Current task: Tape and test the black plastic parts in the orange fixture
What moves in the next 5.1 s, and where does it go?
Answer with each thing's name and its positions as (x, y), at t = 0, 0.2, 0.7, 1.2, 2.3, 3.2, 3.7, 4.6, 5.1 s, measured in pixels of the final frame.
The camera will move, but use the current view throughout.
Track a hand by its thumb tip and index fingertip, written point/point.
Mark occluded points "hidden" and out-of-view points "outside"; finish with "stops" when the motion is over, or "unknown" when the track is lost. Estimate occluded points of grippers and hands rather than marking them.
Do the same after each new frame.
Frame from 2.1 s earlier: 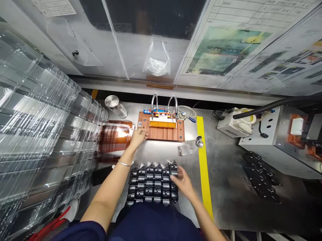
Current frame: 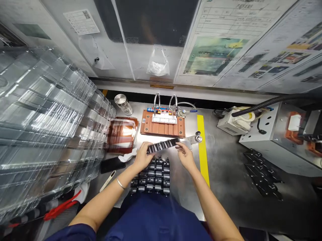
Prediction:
black plastic part: (163, 145) (163, 156) outside outside outside outside outside outside hidden
amber tape strip: hidden hidden hidden hidden (127, 136) (123, 139) (123, 138) (177, 144) (181, 153)
left hand: (153, 151)/(152, 143) (146, 168)/(152, 165) unknown
right hand: (179, 151)/(176, 143) (168, 163)/(164, 158) (143, 167)/(142, 159) (122, 153)/(120, 140) (124, 140)/(124, 138) (125, 145)/(121, 146) (122, 144)/(122, 146) (177, 147)/(180, 147) (191, 158)/(190, 160)

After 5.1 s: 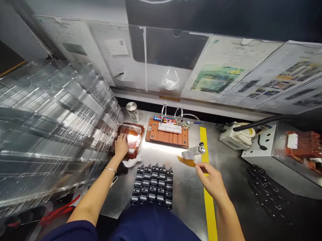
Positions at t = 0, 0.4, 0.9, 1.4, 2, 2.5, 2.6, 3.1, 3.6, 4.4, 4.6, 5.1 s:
black plastic part: (169, 187) (169, 187) (169, 187) (169, 187) (169, 187) (169, 187) (169, 187) (169, 187) (170, 184) (169, 136) (171, 132) (171, 133)
amber tape strip: (187, 161) (189, 158) (181, 154) (171, 136) (170, 130) (170, 130) (171, 130) (171, 130) (170, 129) (170, 129) hidden hidden
left hand: (126, 141)/(125, 135) (192, 131)/(194, 131) (197, 131)/(199, 131) (163, 134)/(160, 135) (160, 127)/(158, 129) (160, 127)/(158, 130) (160, 127)/(158, 130) (161, 127)/(158, 129) (132, 140)/(129, 135) (166, 140)/(167, 138) (165, 135)/(168, 133) (166, 136)/(169, 133)
right hand: (197, 167)/(195, 168) (195, 165)/(191, 165) (190, 158)/(186, 157) (183, 137)/(183, 138) (181, 134)/(181, 136) (181, 134)/(182, 136) (181, 133)/(182, 135) (180, 133)/(182, 136) (165, 190)/(171, 181) (170, 143)/(167, 139) (185, 134)/(185, 130) (200, 126)/(198, 124)

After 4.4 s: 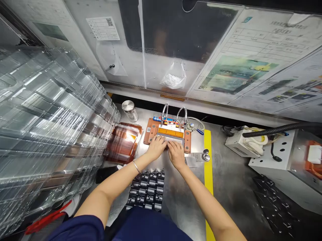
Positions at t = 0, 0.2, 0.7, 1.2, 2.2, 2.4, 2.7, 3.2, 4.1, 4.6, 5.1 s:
black plastic part: (169, 140) (172, 135) (172, 136) (170, 145) (152, 186) (160, 194) (168, 200) (175, 209) (174, 210) (172, 200) (174, 203)
small folded wiping cloth: (191, 161) (191, 161) (191, 161) (191, 161) (189, 162) (180, 174) (184, 167) (212, 159) (192, 222) outside outside
left hand: (165, 145)/(167, 142) (165, 139)/(168, 136) (166, 139)/(169, 136) (161, 146)/(156, 140) (145, 197)/(140, 185) (149, 206)/(146, 188) (156, 217)/(154, 192) (156, 231)/(156, 198) outside/(157, 202) (148, 234)/(153, 198) (147, 238)/(152, 196)
right hand: (169, 148)/(166, 143) (187, 139)/(188, 134) (205, 130)/(203, 127) (180, 152)/(184, 143) (186, 167)/(188, 163) (179, 176)/(181, 169) (178, 173)/(180, 164) (207, 162)/(208, 155) (182, 222)/(189, 217) (168, 233)/(170, 225) (174, 230)/(174, 222)

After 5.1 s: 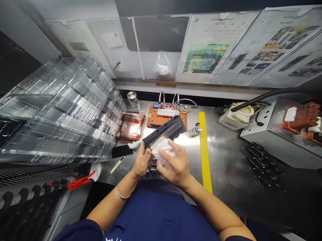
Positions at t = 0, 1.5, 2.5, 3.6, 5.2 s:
black plastic part: (164, 133) (157, 157) (155, 142) (152, 148) (134, 211)
small folded wiping cloth: (162, 149) (183, 139) hidden hidden (180, 136)
left hand: (149, 148)/(152, 139) (131, 143)/(144, 145) (132, 150)/(143, 146) (122, 151)/(136, 150) (84, 181)/(81, 184)
right hand: (166, 151)/(165, 143) (180, 138)/(183, 136) (160, 142)/(176, 126) (183, 146)/(179, 140) (143, 212)/(147, 207)

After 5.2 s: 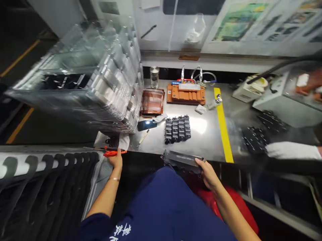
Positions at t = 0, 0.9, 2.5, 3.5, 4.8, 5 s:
black plastic part: (183, 161) (228, 211) (183, 138) (195, 122) (76, 67) (79, 68)
red air blow gun: (113, 153) (201, 199) (118, 152) stops
left hand: (124, 148)/(121, 151) (195, 206)/(190, 194) (136, 139)/(137, 139) (191, 111)/(185, 110) (96, 59)/(72, 44) (136, 75)/(128, 59)
right hand: (195, 158)/(192, 158) (242, 223)/(240, 223) (215, 125)/(199, 126) (235, 101)/(214, 106) (186, 116)/(180, 117) (166, 113)/(165, 111)

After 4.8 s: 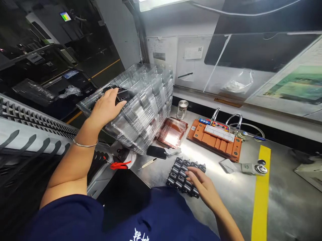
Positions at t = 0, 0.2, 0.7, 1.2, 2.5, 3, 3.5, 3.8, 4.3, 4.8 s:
amber tape strip: hidden hidden hidden hidden (181, 138) (227, 149) (242, 172) (245, 171) (248, 169) (235, 159)
left hand: (126, 101)/(117, 88) (145, 124)/(145, 108) (163, 147)/(163, 149) (162, 140)/(161, 141) (183, 146)/(186, 147) (165, 130)/(166, 130) (168, 134)/(170, 132) (172, 132)/(169, 128) (237, 143)/(241, 145) (261, 148)/(266, 151)
right hand: (190, 173)/(186, 169) (175, 154)/(176, 149) (171, 144)/(170, 140) (171, 138)/(171, 135) (184, 144)/(182, 148) (242, 156)/(242, 161) (253, 181)/(249, 181) (259, 179)/(253, 178) (259, 178)/(252, 175) (250, 167)/(242, 163)

